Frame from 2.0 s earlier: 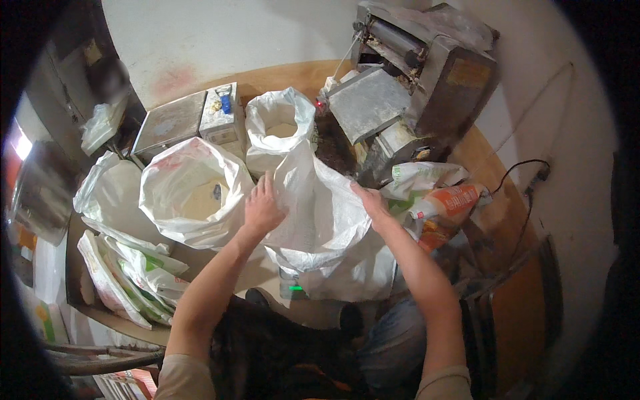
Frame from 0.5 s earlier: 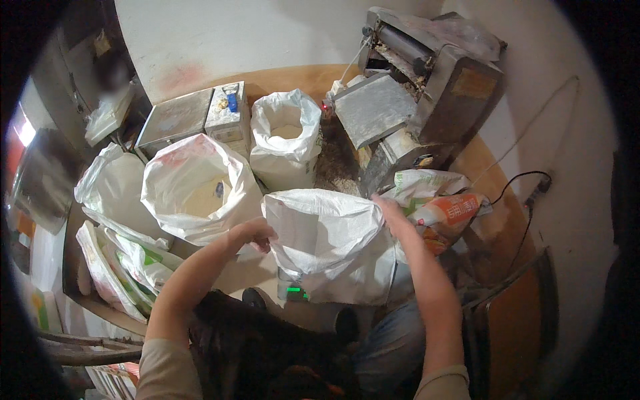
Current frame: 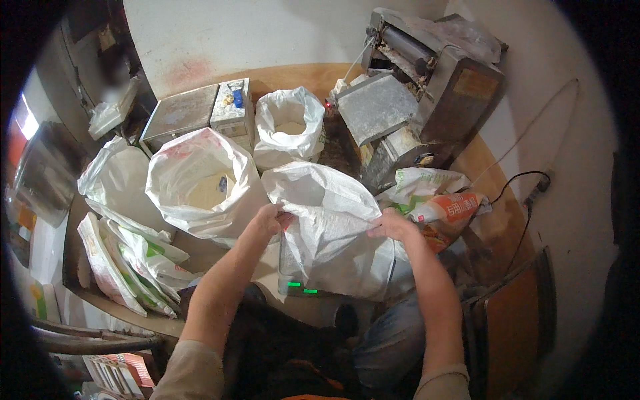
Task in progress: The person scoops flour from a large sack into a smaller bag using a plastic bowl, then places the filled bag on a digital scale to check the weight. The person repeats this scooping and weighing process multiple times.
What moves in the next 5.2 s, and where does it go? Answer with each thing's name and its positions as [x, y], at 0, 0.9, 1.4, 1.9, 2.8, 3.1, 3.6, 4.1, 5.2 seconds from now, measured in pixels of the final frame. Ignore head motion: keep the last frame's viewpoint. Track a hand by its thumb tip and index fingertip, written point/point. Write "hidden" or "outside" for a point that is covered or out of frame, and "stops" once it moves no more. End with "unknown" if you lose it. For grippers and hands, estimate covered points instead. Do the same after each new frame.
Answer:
small white woven bag: [325, 222] [340, 212] [335, 222] [337, 229] [327, 234] [333, 233] [334, 233] [330, 235] [320, 231]
left hand: [280, 203]/[286, 206] [311, 186]/[318, 151] [314, 160]/[307, 164] [308, 161]/[300, 167] [272, 237]/[277, 223] [307, 195]/[302, 186] [298, 175]/[296, 182] [319, 223]/[322, 212] [304, 260]/[304, 239]
right hand: [371, 224]/[371, 221] [374, 193]/[361, 199] [368, 195]/[357, 204] [358, 201]/[367, 190] [378, 202]/[375, 203] [383, 204]/[379, 207] [382, 204]/[384, 204] [340, 262]/[331, 248] [337, 232]/[354, 205]

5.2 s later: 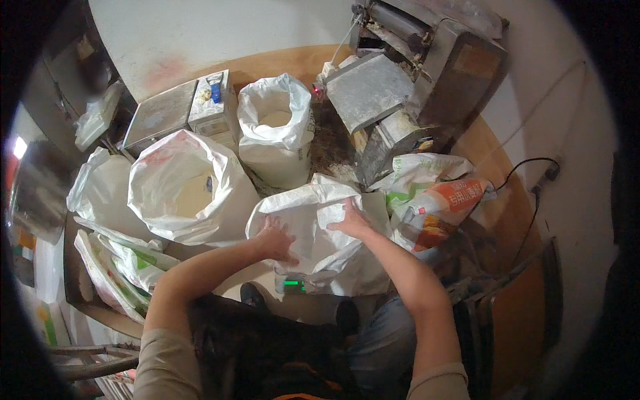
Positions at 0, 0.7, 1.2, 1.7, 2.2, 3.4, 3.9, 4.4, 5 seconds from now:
small white woven bag: [312, 228] [302, 226] [288, 233] [294, 220] [281, 239] [272, 233] [285, 221] [300, 227] [292, 238]
white plastic bowl with blue pattern: [198, 192] [198, 192] [198, 192] [205, 198] [202, 194] [215, 193] [192, 208] [187, 191] [198, 174]
left hand: [296, 260]/[295, 236] [281, 261]/[284, 253] [283, 258]/[285, 251] [282, 266]/[284, 260] [284, 262]/[287, 250] [287, 262]/[291, 248] [293, 264]/[298, 250] [294, 256]/[298, 247] [283, 262]/[289, 252]
right hand: [330, 227]/[347, 197] [329, 241]/[329, 226] [286, 203]/[286, 196] [209, 193]/[215, 191] [203, 191]/[201, 176] [219, 183]/[230, 176] [200, 202]/[203, 204] [195, 191]/[195, 192] [218, 178]/[217, 176]

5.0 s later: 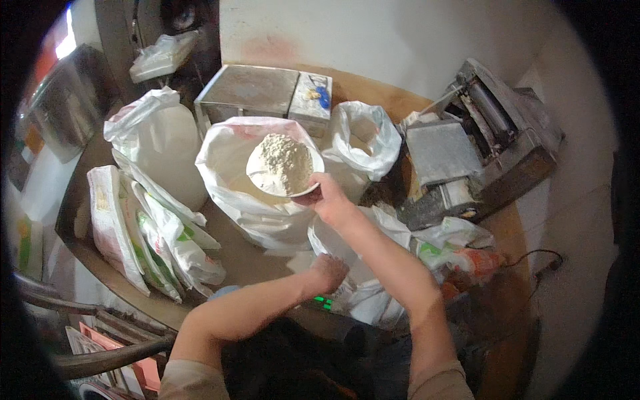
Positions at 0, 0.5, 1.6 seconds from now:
white plastic bowl with blue pattern: [285, 167] [373, 248] [357, 188]
left hand: [334, 279]/[340, 271] [331, 287]/[337, 275] [285, 223]/[284, 215]
right hand: [312, 181]/[304, 178] [389, 253]/[385, 249] [373, 188]/[370, 174]

